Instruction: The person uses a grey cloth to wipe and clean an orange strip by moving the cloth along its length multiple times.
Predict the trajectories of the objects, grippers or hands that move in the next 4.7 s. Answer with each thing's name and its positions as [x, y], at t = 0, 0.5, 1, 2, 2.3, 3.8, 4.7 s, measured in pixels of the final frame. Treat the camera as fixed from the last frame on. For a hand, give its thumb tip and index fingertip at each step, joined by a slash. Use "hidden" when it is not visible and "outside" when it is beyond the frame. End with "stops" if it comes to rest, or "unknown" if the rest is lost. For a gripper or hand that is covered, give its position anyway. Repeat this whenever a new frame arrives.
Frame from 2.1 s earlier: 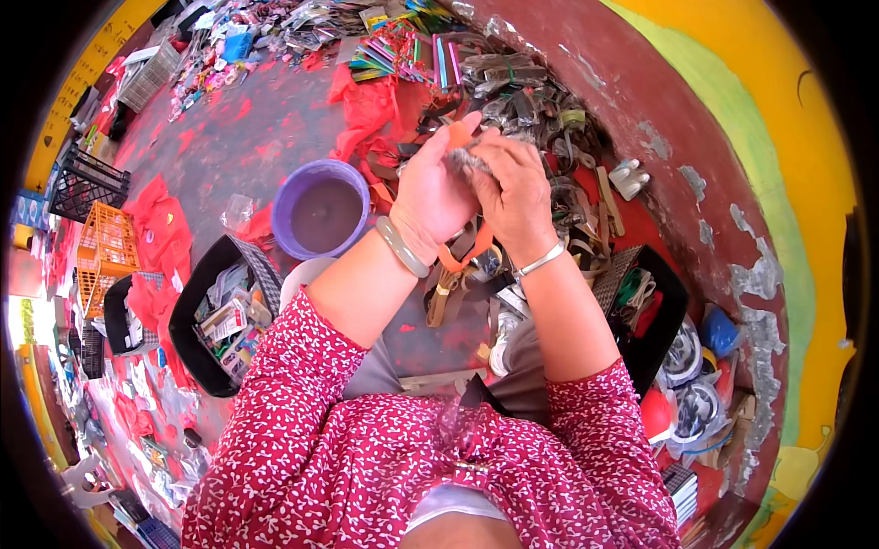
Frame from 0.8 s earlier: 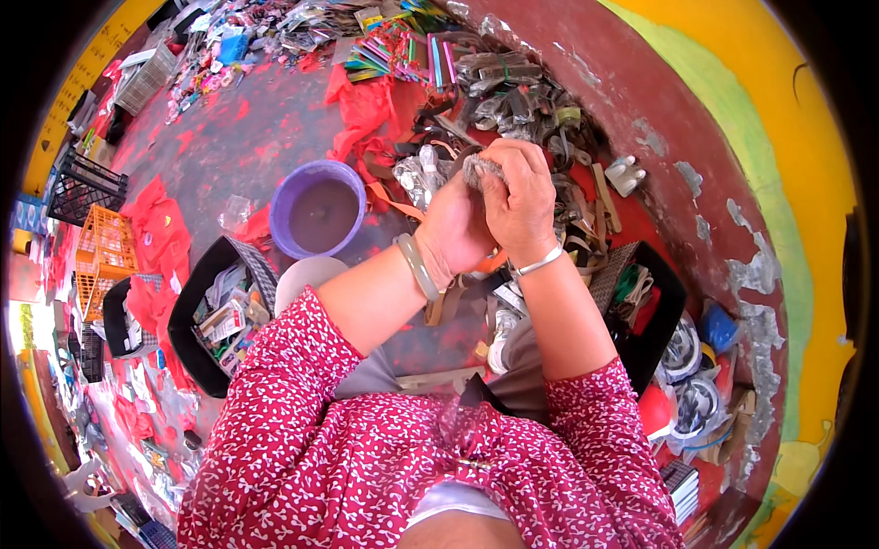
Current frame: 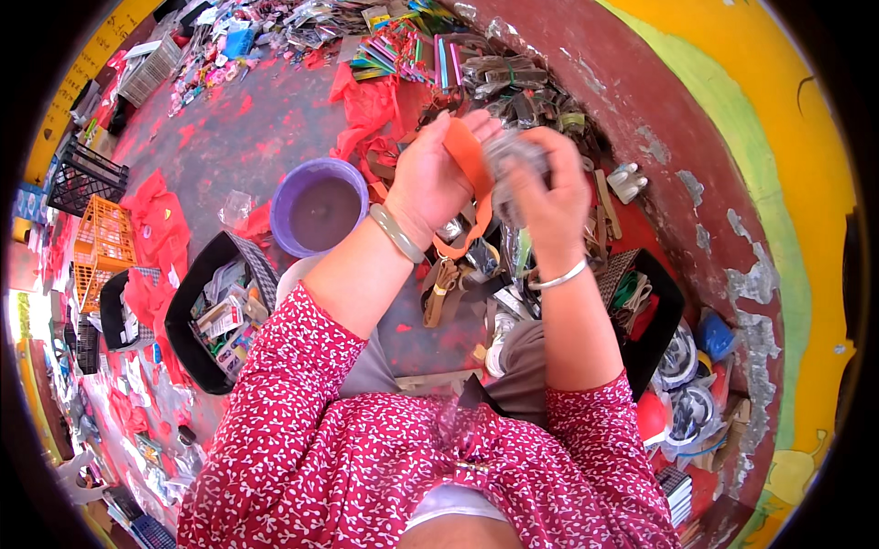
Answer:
orange strap: [471, 162] [462, 148] [468, 149] [464, 155] [458, 170] [490, 149] [477, 164]
grey cloth: [514, 165] [474, 184] [484, 190] [492, 228] [505, 226] [530, 164] [516, 173]
left hand: [443, 112]/[484, 113] [443, 121]/[480, 113] [445, 121]/[490, 115] [430, 94]/[475, 102] [445, 111]/[471, 107] [525, 177]/[542, 167] [509, 209]/[539, 189]
right hand: [513, 160]/[524, 143] [482, 190]/[476, 172] [493, 190]/[489, 173] [482, 187]/[469, 182] [497, 192]/[489, 187] [526, 164]/[532, 153] [520, 169]/[520, 159]

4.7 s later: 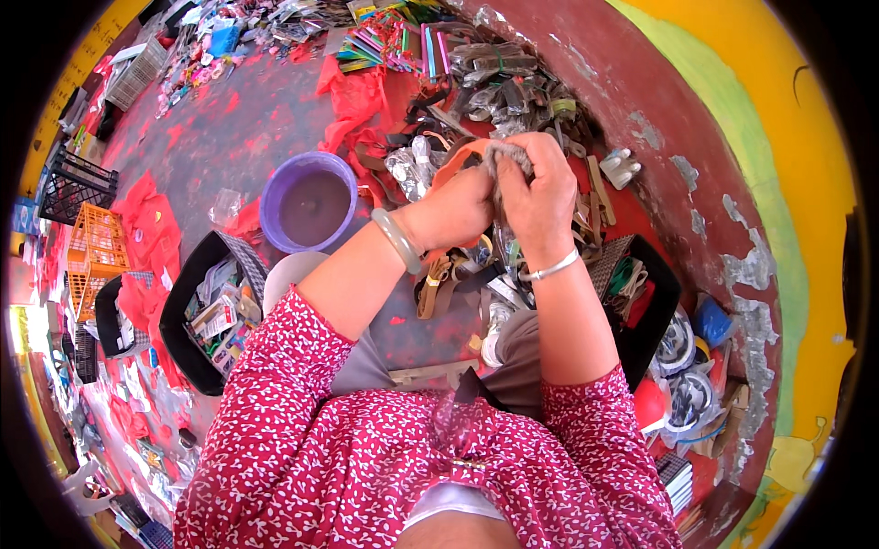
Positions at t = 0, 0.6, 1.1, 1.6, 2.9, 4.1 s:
orange strap: [464, 152] [477, 167] [466, 126] [489, 226] [432, 137] [446, 247]
grey cloth: [504, 161] [569, 158] [474, 155] [491, 139] [468, 236] [448, 170]
left hand: [499, 197]/[529, 176] [484, 143]/[506, 122] [457, 124]/[499, 119] [462, 121]/[513, 127] [386, 81]/[426, 68] [438, 111]/[491, 115]
right hand: [508, 156]/[508, 146] [573, 127]/[576, 126] [480, 157]/[476, 136] [493, 140]/[495, 124] [440, 211]/[430, 192] [466, 172]/[460, 145]

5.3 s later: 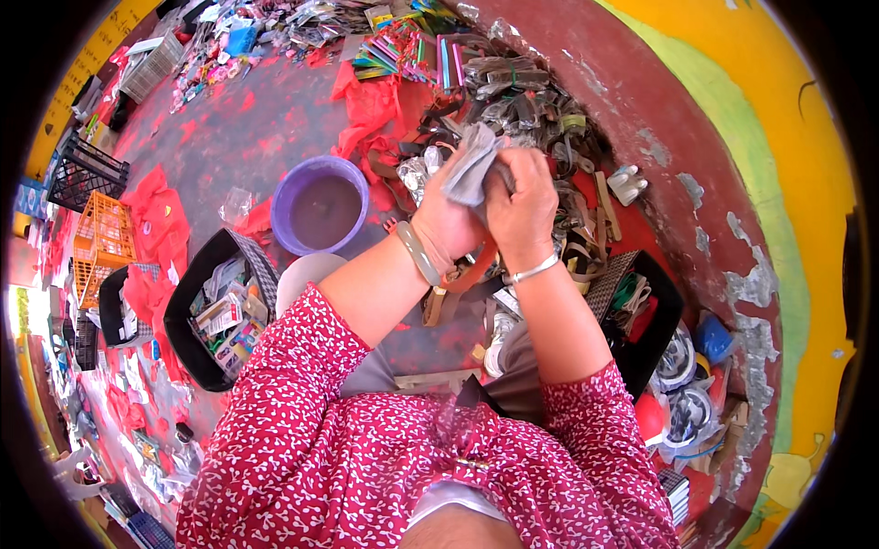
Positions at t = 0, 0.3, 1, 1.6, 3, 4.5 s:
orange strap: [475, 269] [478, 268] [484, 263] [470, 261] [476, 178] [475, 159]
grey cloth: [472, 165] [477, 161] [483, 160] [478, 163] [580, 177] [484, 238]
left hand: [460, 141]/[503, 137] [467, 143]/[511, 144] [477, 143]/[517, 144] [471, 145]/[501, 140] [440, 106]/[499, 111] [424, 88]/[488, 108]
right hand: [497, 174]/[498, 156] [497, 170]/[502, 155] [507, 161]/[513, 152] [498, 166]/[504, 153] [597, 156]/[578, 137] [476, 198]/[463, 201]

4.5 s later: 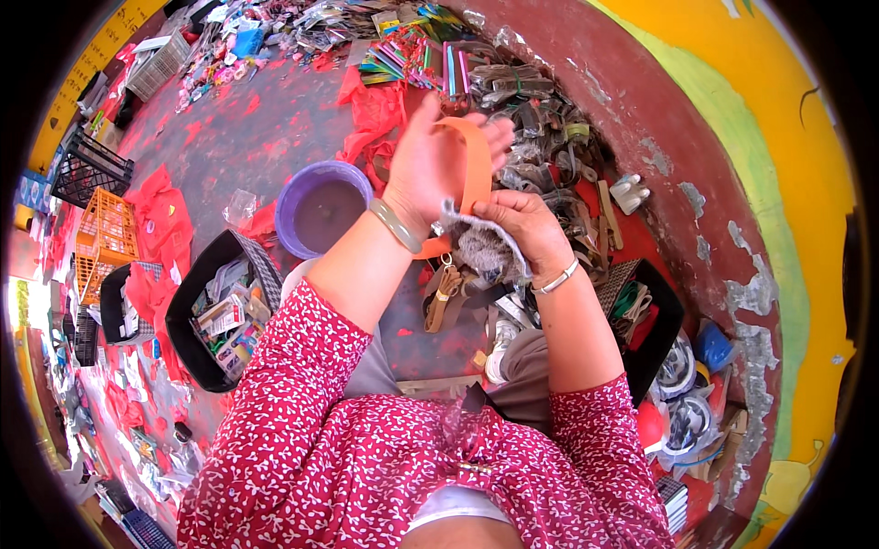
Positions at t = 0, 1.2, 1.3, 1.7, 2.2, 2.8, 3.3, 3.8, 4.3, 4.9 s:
orange strap: [478, 167] [485, 267] [497, 176] [479, 268] [493, 167] [467, 169] [455, 164] [475, 158] [488, 148] [489, 168]
grey cloth: [486, 246] [494, 161] [507, 149] [476, 158] [506, 151] [548, 185] [571, 159] [524, 198] [515, 216] [502, 229]
left hand: [428, 96]/[490, 116] [488, 159]/[528, 160] [490, 159]/[530, 160] [481, 143]/[522, 153] [474, 144]/[526, 154] [439, 102]/[472, 101] [420, 97]/[464, 90] [465, 112]/[502, 107] [509, 159]/[527, 135] [497, 136]/[516, 131]
right hand: [478, 206]/[466, 209] [510, 163]/[517, 162] [516, 162]/[522, 161] [494, 177]/[503, 168] [516, 159]/[526, 155] [571, 160]/[553, 158] [581, 162]/[582, 152] [573, 156]/[561, 142] [536, 181]/[511, 162] [506, 178]/[489, 177]

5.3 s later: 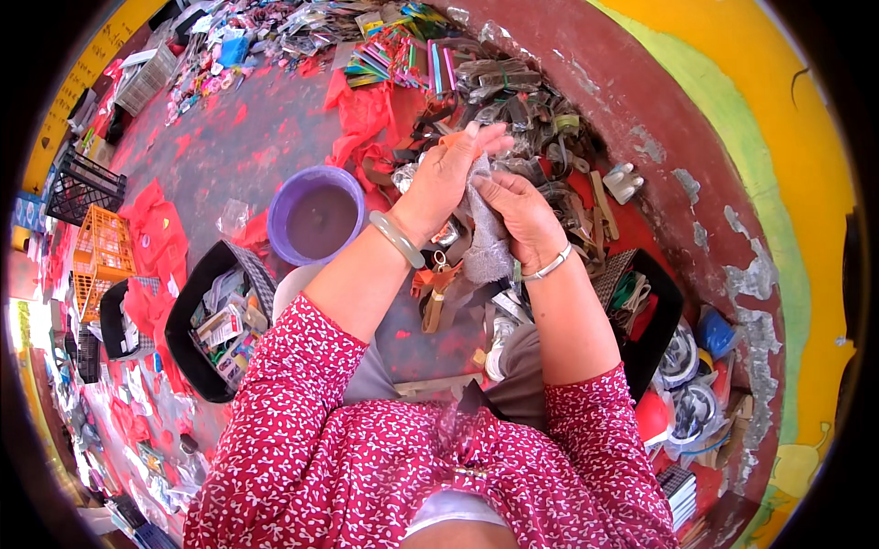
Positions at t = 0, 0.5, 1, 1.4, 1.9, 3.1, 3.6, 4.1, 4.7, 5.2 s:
orange strap: [455, 141] [458, 157] [435, 177] [442, 177] [531, 154] [436, 122] [451, 148] [475, 152] [474, 166] [466, 162]
grey cloth: [483, 226] [474, 232] [487, 273] [529, 276] [543, 232] [560, 184] [570, 194] [493, 208] [478, 243] [467, 235]
left hand: [471, 125]/[501, 129] [446, 111]/[480, 115] [385, 85]/[420, 82] [343, 87]/[379, 77] [412, 106]/[460, 136] [392, 74]/[427, 61] [433, 91]/[461, 81] [473, 116]/[496, 104] [464, 106]/[485, 96] [451, 100]/[473, 89]
right hand: [477, 176]/[463, 182] [465, 190]/[453, 206] [472, 253]/[467, 269] [522, 261]/[514, 270] [576, 202]/[543, 177] [599, 159]/[576, 144] [596, 166]/[602, 166] [526, 177]/[511, 149] [507, 207]/[481, 176] [496, 190]/[469, 181]

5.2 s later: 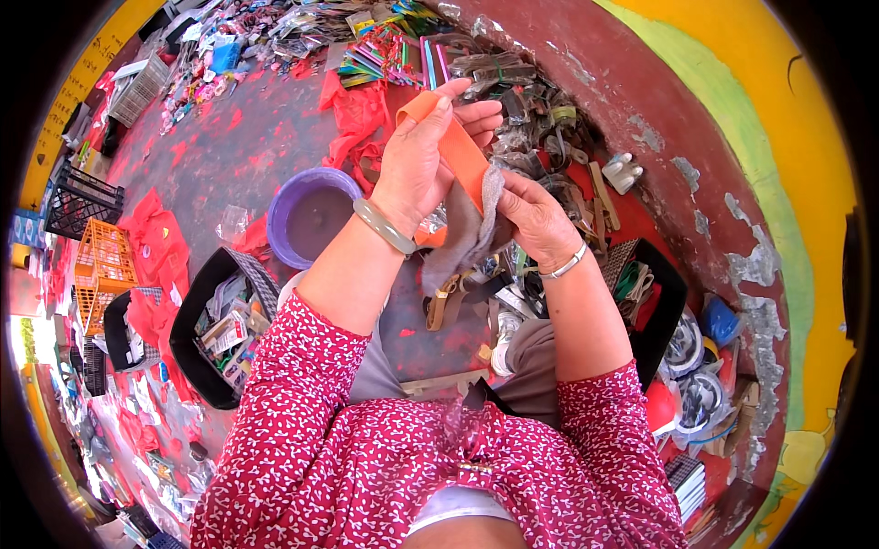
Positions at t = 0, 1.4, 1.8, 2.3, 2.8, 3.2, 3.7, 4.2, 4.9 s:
orange strap: [464, 159] [490, 167] [516, 148] [491, 138] [489, 150] [475, 149] [436, 166] [482, 146] [479, 159]
grey cloth: [468, 233] [497, 225] [511, 215] [501, 220] [487, 220] [477, 225] [467, 267] [498, 255] [556, 177]
right hand: [496, 187]/[468, 178] [528, 172]/[510, 165] [546, 163]/[528, 154] [508, 176]/[491, 170] [492, 173]/[475, 171] [477, 177]/[463, 181] [475, 235]/[464, 240] [514, 215]/[496, 214] [580, 154]/[584, 140]

